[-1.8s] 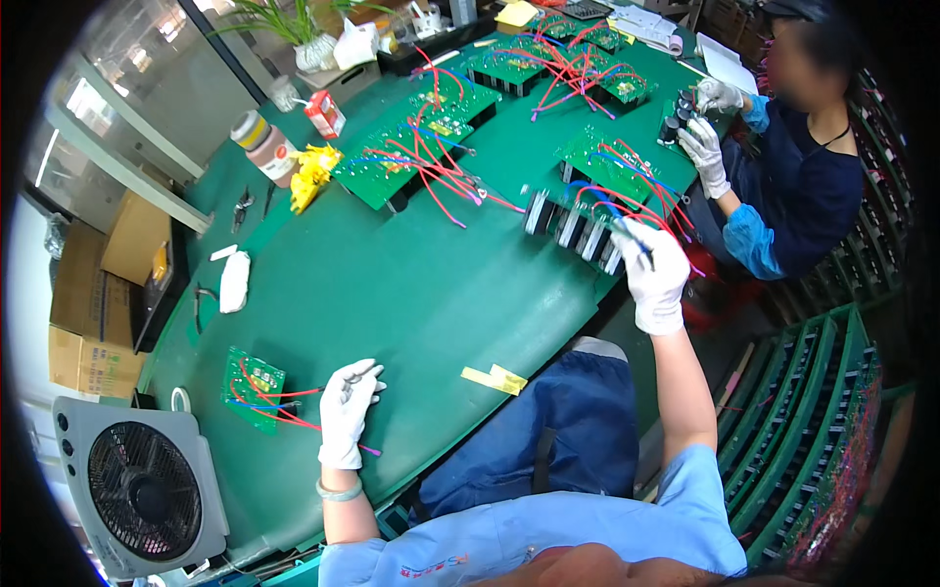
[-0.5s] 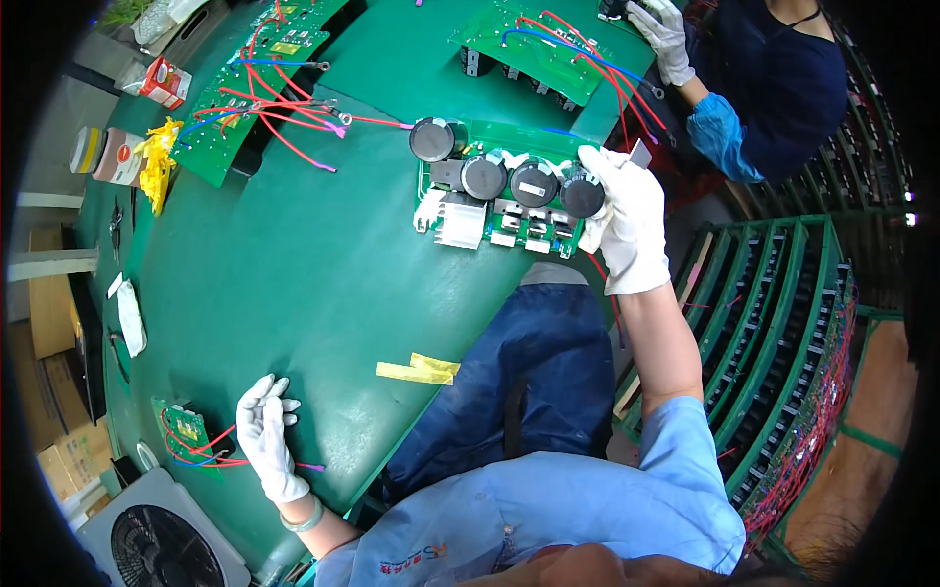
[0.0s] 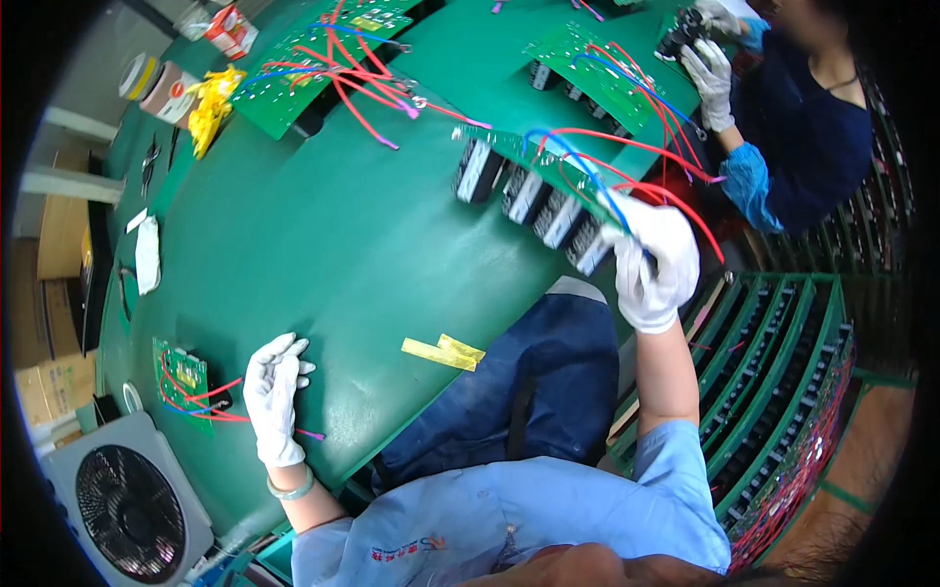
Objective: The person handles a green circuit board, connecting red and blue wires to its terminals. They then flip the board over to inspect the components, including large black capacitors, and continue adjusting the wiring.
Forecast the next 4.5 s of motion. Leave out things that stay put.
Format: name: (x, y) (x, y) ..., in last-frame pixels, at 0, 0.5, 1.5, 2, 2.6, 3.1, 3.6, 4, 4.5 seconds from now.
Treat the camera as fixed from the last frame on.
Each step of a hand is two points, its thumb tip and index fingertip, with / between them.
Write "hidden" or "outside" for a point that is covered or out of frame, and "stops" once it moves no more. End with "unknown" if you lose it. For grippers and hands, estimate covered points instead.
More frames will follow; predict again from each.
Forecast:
green circuit board with capacitors and wires: (546, 191) (527, 212) (526, 206) (513, 186) (542, 125) (553, 123) (537, 144) stops
green circuit board with capacitors and wires: (184, 383) (184, 383) (184, 383) (184, 383) (184, 383) (184, 383) (247, 383) (315, 431) (297, 445)
small blade with taped handle: hidden hidden hidden hidden hidden hidden (456, 400) (426, 424) (422, 418)
small piece of yellow tape: (192, 377) (192, 377) (192, 377) (192, 377) (192, 377) (192, 377) (266, 368) (350, 425) (331, 439)
left hand: (290, 359)/(287, 339) (302, 362)/(298, 339) (322, 377)/(315, 352) (318, 369)/(310, 345) (321, 372)/(314, 347) (146, 407)/(132, 399) (222, 370)/(209, 345) (298, 400)/(281, 346) (298, 412)/(292, 374)
right hand: (619, 222)/(622, 204) (578, 303)/(585, 270) (574, 288)/(568, 254) (555, 262)/(560, 221) (586, 191)/(592, 160) (597, 179)/(602, 151) (456, 370)/(423, 316) (411, 433)/(401, 373) (439, 433)/(408, 394)

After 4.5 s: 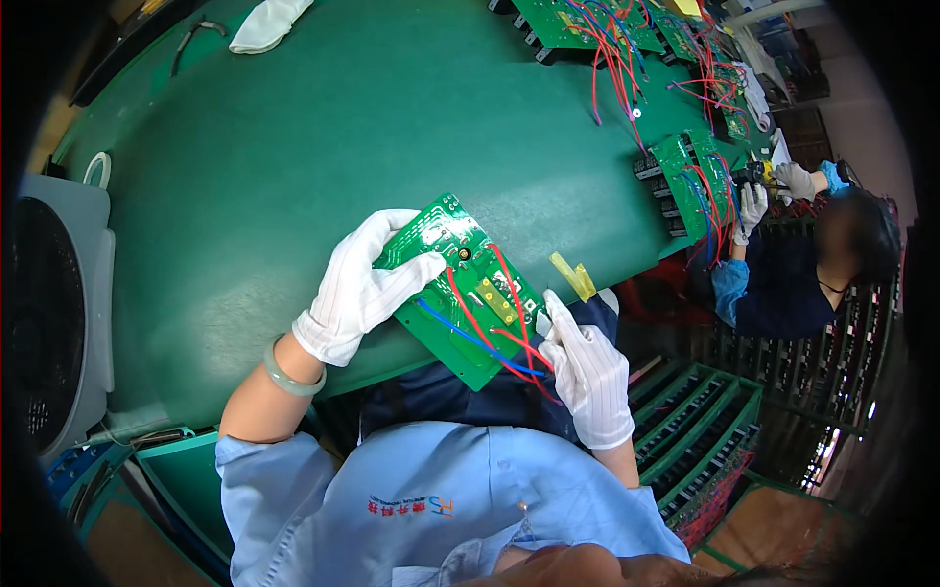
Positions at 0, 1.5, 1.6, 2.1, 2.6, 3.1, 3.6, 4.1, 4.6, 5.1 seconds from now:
small blade with taped handle: (545, 323) hidden hidden hidden (549, 340) (540, 329) (578, 322) (556, 330) stops
small piece of yellow tape: (496, 301) (588, 242) (694, 219) (588, 270) stops
left hand: (441, 263)/(430, 224) (435, 259)/(419, 217) (431, 258)/(414, 217) (426, 266)/(407, 222) (434, 286)/(417, 236) (434, 284)/(419, 236) (430, 281)/(413, 233) (416, 272)/(401, 226) stops
right hand: (543, 345)/(558, 293) (615, 298)/(615, 250) (670, 281)/(685, 234) (587, 322)/(613, 275) (546, 352)/(550, 319) (535, 353)/(542, 337) (578, 336)/(595, 317) (563, 345)/(571, 327) (567, 343)/(579, 319) (566, 338)/(577, 322)

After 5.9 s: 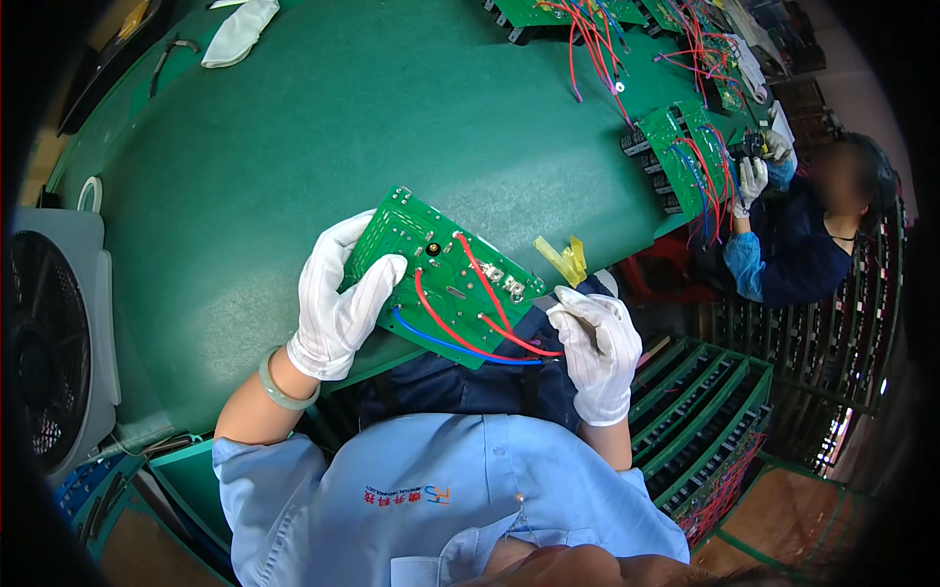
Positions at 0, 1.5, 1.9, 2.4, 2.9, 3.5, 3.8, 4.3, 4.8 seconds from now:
small blade with taped handle: (554, 307) (561, 306) (535, 285) (528, 284) (528, 280) (527, 282) (555, 275) (608, 286) hidden
left hand: (396, 265)/(375, 219) (399, 259)/(378, 213) (396, 246)/(375, 206) (395, 247)/(375, 192) (393, 248)/(373, 192) (394, 248)/(374, 193) (395, 247)/(373, 193) (322, 193)/(318, 163) (368, 236)/(379, 185)
right hand: (561, 317)/(568, 300) (568, 315)/(572, 306) (538, 304)/(551, 276) (529, 303)/(542, 275) (534, 293)/(545, 274) (529, 297)/(540, 273) (556, 290)/(574, 253) (600, 300)/(619, 281) (521, 346)/(505, 315)

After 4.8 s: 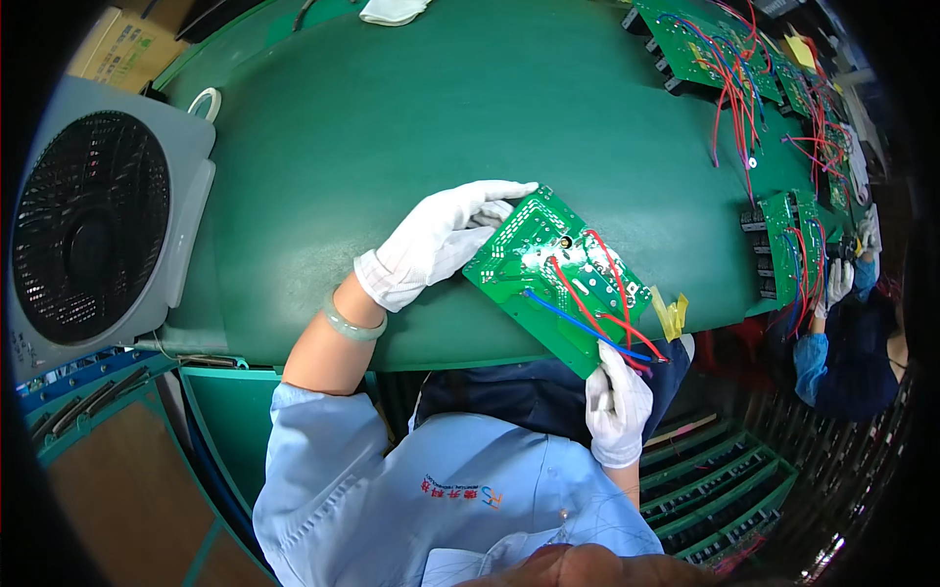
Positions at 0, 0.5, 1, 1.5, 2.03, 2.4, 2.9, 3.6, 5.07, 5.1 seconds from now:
green circuit board with capacitors and wires: (558, 280) (561, 290) (560, 293) (550, 297) (572, 256) (554, 228) (553, 232) (554, 234) (557, 250) (559, 250)
small blade with taped handle: hidden hidden hidden hidden hidden (676, 361) (579, 307) (577, 300) (565, 299) (565, 299)
left hand: (503, 235)/(525, 190) (505, 262)/(530, 181) (507, 259)/(533, 184) (527, 238)/(548, 217) (523, 244)/(530, 192) (521, 206)/(520, 170) (527, 223)/(516, 161) (526, 230)/(522, 170) (523, 245)/(523, 183) (522, 245)/(523, 183)
right hand: (604, 381)/(603, 348) (583, 366)/(591, 357) (579, 367)/(584, 360) (588, 376)/(590, 363) (637, 318)/(642, 302) (644, 323)/(634, 304) (578, 326)/(589, 305) (579, 309)/(581, 293) (575, 312)/(575, 285) (575, 311)/(575, 285)

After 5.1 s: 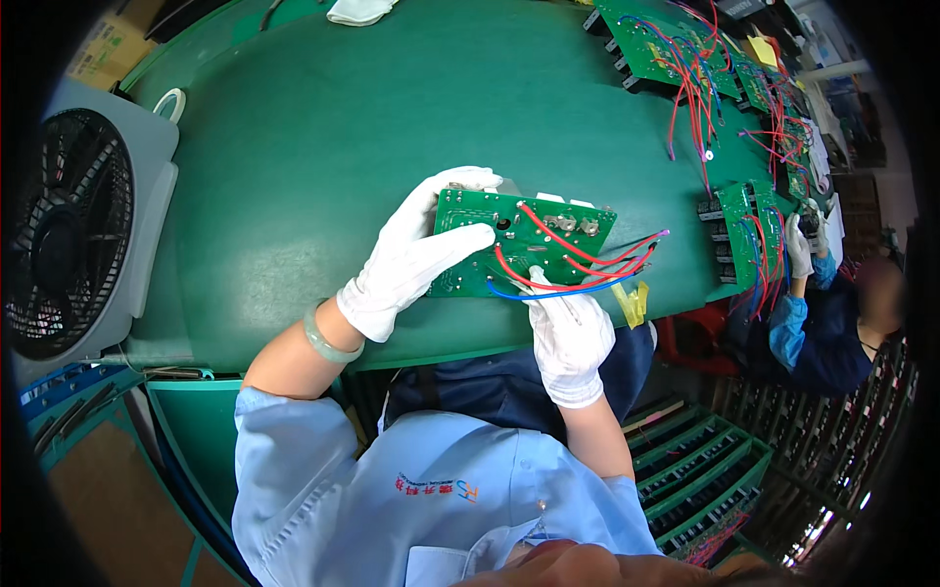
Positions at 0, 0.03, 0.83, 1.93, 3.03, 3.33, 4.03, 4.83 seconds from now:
small blade with taped handle: (527, 291) (527, 290) (529, 295) (496, 287) stops
left hand: (484, 238)/(484, 178) (484, 238)/(484, 178) (488, 240)/(487, 179) (481, 215)/(483, 168) stops
right hand: (537, 303)/(537, 276) (538, 302)/(537, 276) (532, 301)/(537, 280) (517, 312)/(521, 284) stops

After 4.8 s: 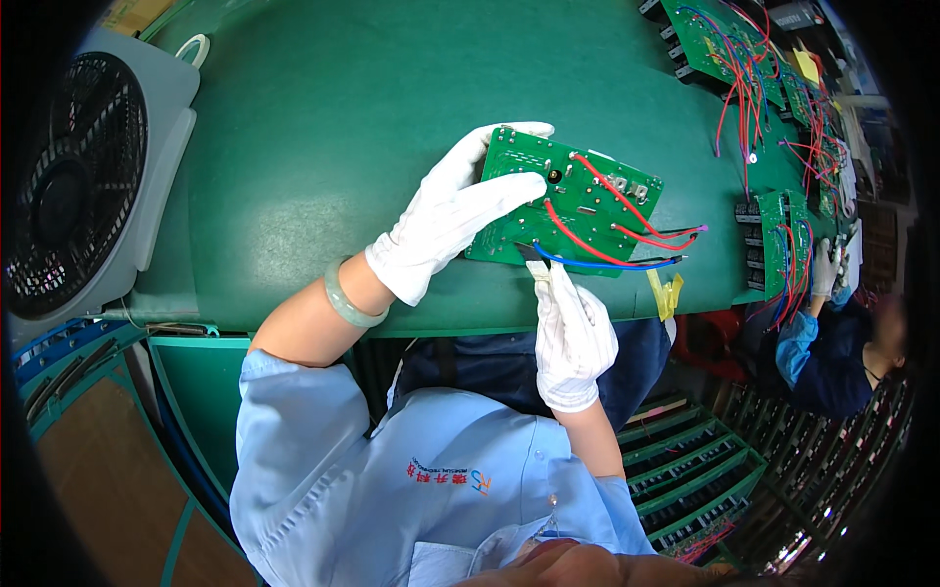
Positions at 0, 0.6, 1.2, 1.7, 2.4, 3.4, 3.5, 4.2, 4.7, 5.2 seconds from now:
green circuit board with capacitors and wires: (562, 200) (563, 201) (564, 200) (565, 202) (565, 203) (550, 174) stops
small blade with taped handle: (535, 263) (530, 263) (539, 265) (537, 270) (576, 266) (578, 318) (590, 324) (634, 349) (590, 356) hidden
left hand: (537, 187)/(541, 135) (541, 187)/(544, 138) (543, 188)/(546, 138) (543, 191)/(549, 140) (535, 184)/(538, 133) (398, 119)/(393, 95) (380, 193)/(374, 142) (558, 390)/(591, 360) (557, 363)/(549, 345) (447, 155)/(456, 98)
right hand: (549, 292)/(560, 267) (543, 293)/(557, 269) (562, 290)/(559, 264) (557, 291)/(554, 265) (587, 284)/(593, 257) (583, 332)/(595, 308) (595, 336)/(611, 316) (633, 353)/(638, 331) (572, 355)/(582, 348) (624, 239)/(630, 212)

